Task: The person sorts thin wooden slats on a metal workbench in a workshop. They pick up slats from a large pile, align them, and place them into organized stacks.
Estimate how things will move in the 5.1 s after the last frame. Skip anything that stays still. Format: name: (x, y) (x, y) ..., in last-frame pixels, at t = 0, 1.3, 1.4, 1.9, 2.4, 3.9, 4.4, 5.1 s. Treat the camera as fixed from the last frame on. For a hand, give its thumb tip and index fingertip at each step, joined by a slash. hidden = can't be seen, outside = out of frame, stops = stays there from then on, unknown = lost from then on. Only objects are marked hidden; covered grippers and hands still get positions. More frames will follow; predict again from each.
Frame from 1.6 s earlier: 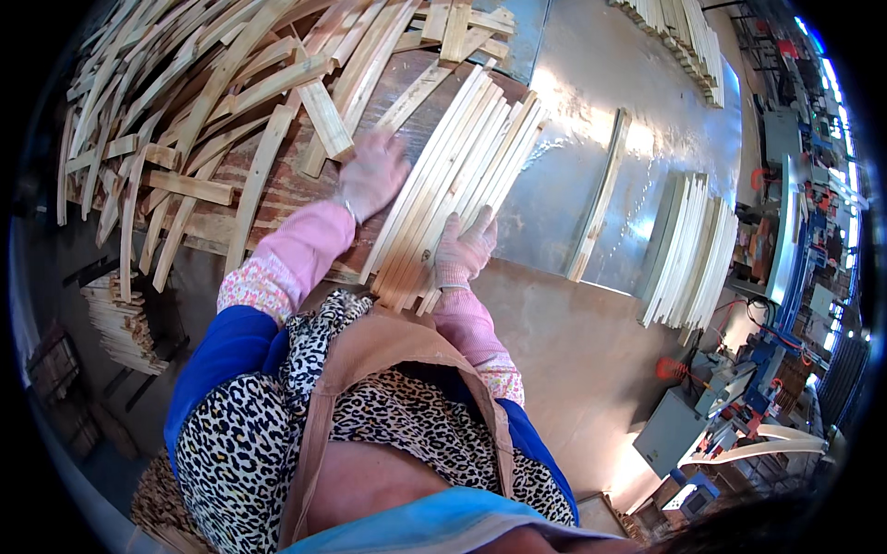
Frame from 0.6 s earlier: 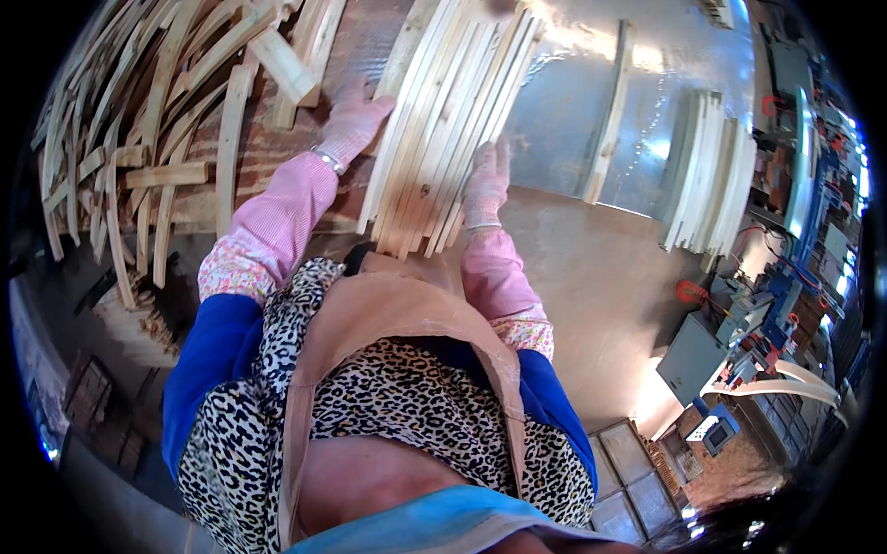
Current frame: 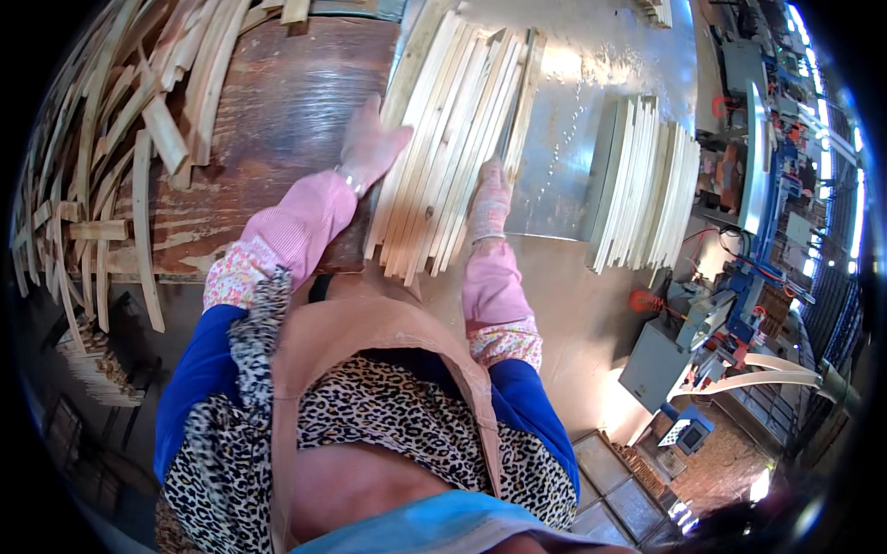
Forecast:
bundle of aligned pale slats: (446, 138) (460, 128) (468, 117) stops
pale wooden slat: (409, 69) hidden hidden (445, 105) (522, 121) (363, 107) (339, 103) (545, 116)
pale wooden slat: hidden (520, 145) (522, 141) (574, 152) stops
knotty yellowish slat: hidden hidden hidden hidden hidden hidden outside (290, 42)
left hand: (402, 126)/(380, 103) (406, 169)/(389, 149) (436, 185)/(421, 154) (421, 166)/(404, 156) (471, 177)/(460, 144) (321, 164)/(288, 142) (303, 8)/outside (305, 154)/(302, 161)
right hand: (489, 159)/(488, 154) (506, 163)/(505, 156) (505, 162)/(503, 155) (479, 167)/(484, 159) (482, 141)/(484, 126) (342, 159)/(359, 150) (329, 176)/(357, 153) (509, 167)/(533, 154)

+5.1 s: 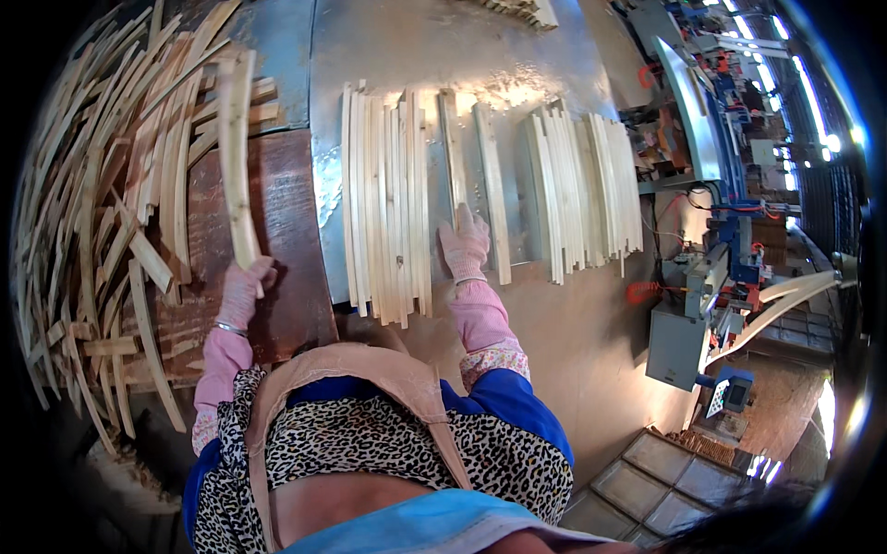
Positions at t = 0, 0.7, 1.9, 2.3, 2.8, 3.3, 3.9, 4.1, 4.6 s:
pale wooden slat: (455, 169) (445, 193) hidden hidden hidden hidden hidden hidden hidden
knotty yellowish slat: (236, 163) (286, 195) (310, 205) (354, 177) (365, 191) (366, 184) (389, 193) stops
pale wooden slat: hidden (280, 202) (457, 176) (458, 192) stops
left hand: (268, 254)/(268, 261) (315, 291)/(290, 257) (319, 273)/(328, 257) (362, 273)/(367, 242) (363, 277)/(374, 258) (361, 263)/(371, 250) (169, 277)/(177, 267) (188, 264)/(195, 259) (169, 348)/(149, 350)
right hand: (444, 223)/(464, 204) (292, 239)/(298, 224) (463, 222)/(477, 214) (359, 207)/(353, 197) (375, 212)/(365, 198) (374, 200)/(372, 187) (379, 228)/(386, 209) (297, 235)/(300, 217) (160, 235)/(166, 251)

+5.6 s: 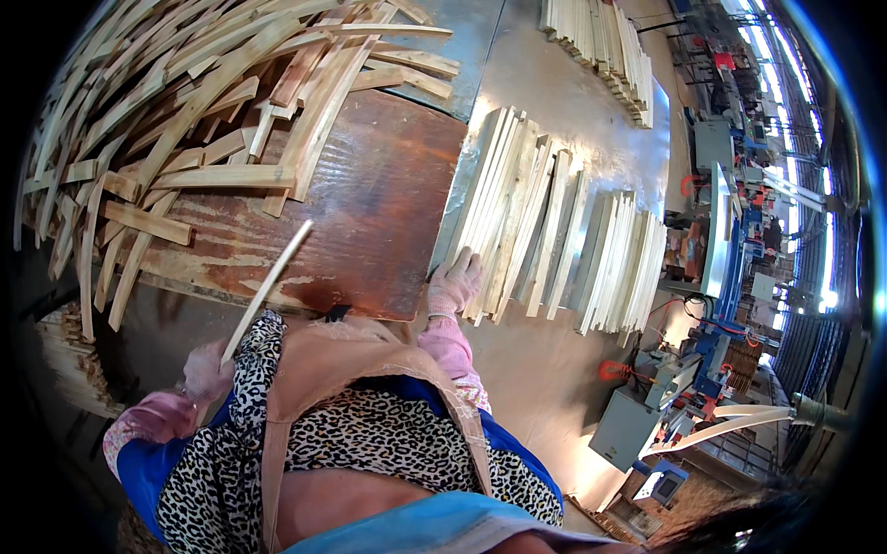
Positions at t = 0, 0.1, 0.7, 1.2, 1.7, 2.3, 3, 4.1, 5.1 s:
long curved slat: (261, 298) (290, 269) (467, 201) (458, 199) (457, 176) (480, 198) hidden hidden hidden
pair of tan slats: (326, 111) (326, 111) (326, 111) (326, 111) (326, 111) (326, 111) (372, 146) (468, 202) hidden
left hand: (236, 357)/(233, 339) (263, 326)/(263, 305) (469, 223)/(448, 209) (461, 214)/(455, 200) (461, 199)/(452, 190) (476, 218)/(456, 199) (365, 196)/(371, 199) (438, 186)/(425, 158) (371, 237)/(390, 248)
right hand: (446, 267)/(471, 250) (447, 268)/(471, 251) (446, 271)/(462, 254) (455, 255)/(471, 241) (510, 252)/(517, 245) (580, 296)/(593, 295) (411, 192)/(405, 182) (576, 290)/(592, 283) (397, 173)/(380, 171)

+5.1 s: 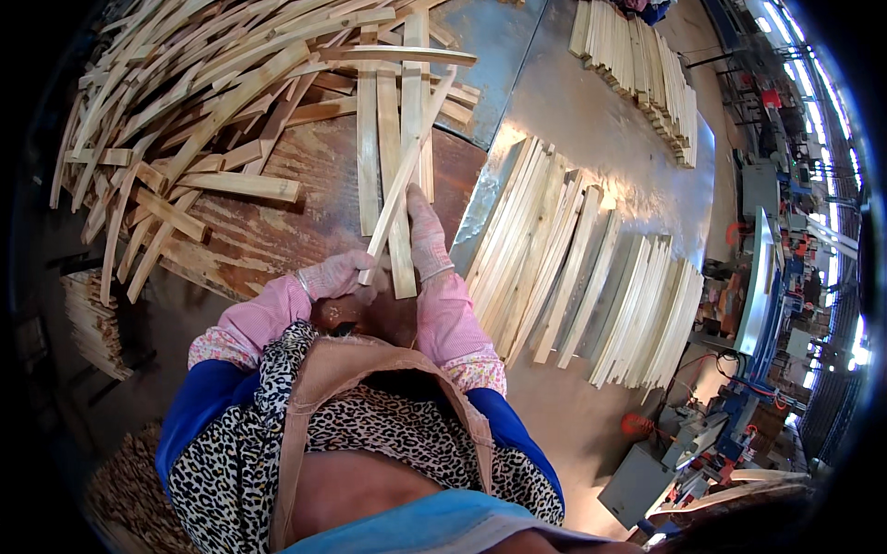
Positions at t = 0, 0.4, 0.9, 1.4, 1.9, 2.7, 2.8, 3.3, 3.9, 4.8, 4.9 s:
pale wooden slat: (407, 169) (398, 181) (545, 250) (575, 269) (569, 268) (577, 258) (575, 274) stops
tan wooden slat: (392, 180) (384, 169) (373, 155) (369, 140) (369, 150) (357, 159) (366, 161) (442, 200) (500, 217) hidden hidden
pinkish pale slat: (414, 97) (414, 97) (414, 97) (414, 97) (414, 97) (414, 97) (414, 97) (414, 97) (412, 139) (479, 233) (478, 234)
left hand: (371, 258)/(391, 272) (373, 284)/(393, 278) (390, 243)/(391, 230) (384, 217)/(371, 177) (379, 217)/(369, 175) (360, 212)/(355, 178) (361, 218)/(357, 183) (419, 222)/(409, 189) (413, 196)/(411, 188) (444, 286)/(449, 254) (428, 241)/(426, 202)
right hand: (406, 196)/(393, 193) (386, 212)/(400, 200) (524, 289)/(537, 282) (557, 299)/(572, 294) (545, 293)/(569, 288) (551, 296)/(583, 296) (555, 296)/(585, 295) (425, 235)/(433, 226) (449, 217)/(469, 204) (462, 242)/(492, 231) (460, 243)/(492, 230)

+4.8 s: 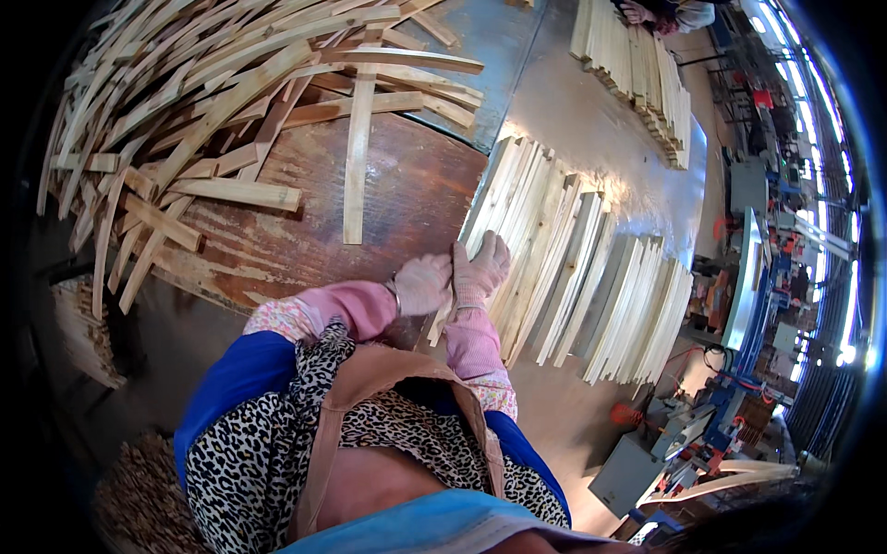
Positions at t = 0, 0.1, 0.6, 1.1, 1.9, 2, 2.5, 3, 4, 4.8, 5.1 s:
knotty yellowish slat: (536, 249) (536, 249) (536, 249) (536, 249) (536, 249) (536, 249) (536, 249) (536, 249) (536, 249) (545, 261) (548, 265)
pale wooden slat: (356, 150) (356, 150) (419, 200) (464, 226) stops
reddish tan slat: hidden hidden hidden hidden (520, 232) (513, 234) (388, 199) (370, 218) (577, 281) (542, 251) (543, 250)
left hand: (445, 291)/(449, 258) (429, 247)/(427, 207) (389, 269)/(382, 235) (485, 208)/(486, 181) (504, 240)/(496, 210) (505, 223)/(502, 208) (415, 151)/(407, 157) (387, 183)/(379, 162) (524, 274)/(539, 246) (444, 254)/(426, 215) (451, 258)/(435, 218)
right hand: (461, 245)/(491, 234) (459, 246)/(491, 233) (491, 253)/(522, 245) (501, 271)/(530, 263) (507, 273)/(531, 264) (507, 273)/(530, 263) (511, 271)/(528, 258) (509, 270)/(529, 257) (523, 329)/(527, 318) (495, 328)/(522, 311) (491, 323)/(524, 308)

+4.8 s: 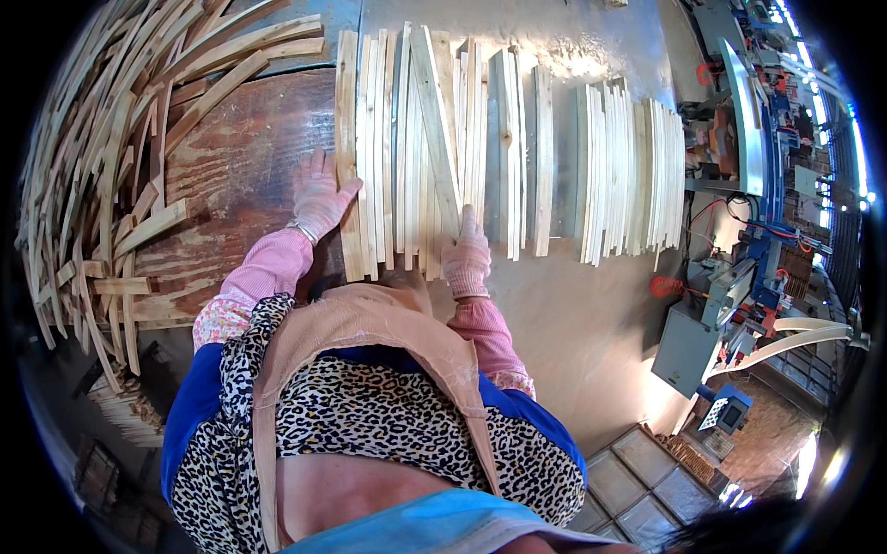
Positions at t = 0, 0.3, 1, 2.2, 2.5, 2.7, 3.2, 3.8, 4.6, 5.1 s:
bundle of aligned pale slats: (412, 155) (412, 155) (412, 155) (433, 145) outside (518, 46) (427, 168) (428, 173) (416, 167) (416, 167)
knotty yellowish slat: (457, 140) (462, 145) (395, 124) (239, 187) stops
reddish tan slat: (438, 132) (437, 130) (383, 126) (233, 189) stops
pale wooden slat: hidden hidden hidden hidden hidden hidden (377, 177) (384, 184) (403, 161) (385, 165)
left hand: (358, 182)/(328, 154) (364, 184)/(335, 152) (388, 177)/(350, 142) (401, 138)/(374, 110) outside outside/(393, 4) (354, 173)/(364, 138) (389, 175)/(371, 140) (331, 216)/(333, 196) (343, 219)/(350, 195)
right hand: (446, 236)/(471, 208) (435, 233)/(470, 203) (383, 221)/(410, 193) (480, 132)/(495, 124) (569, 27)/(590, 11) (522, 71)/(535, 47) (493, 192)/(501, 157) (477, 168)/(510, 159) (416, 258)/(398, 264) (433, 255)/(398, 251)

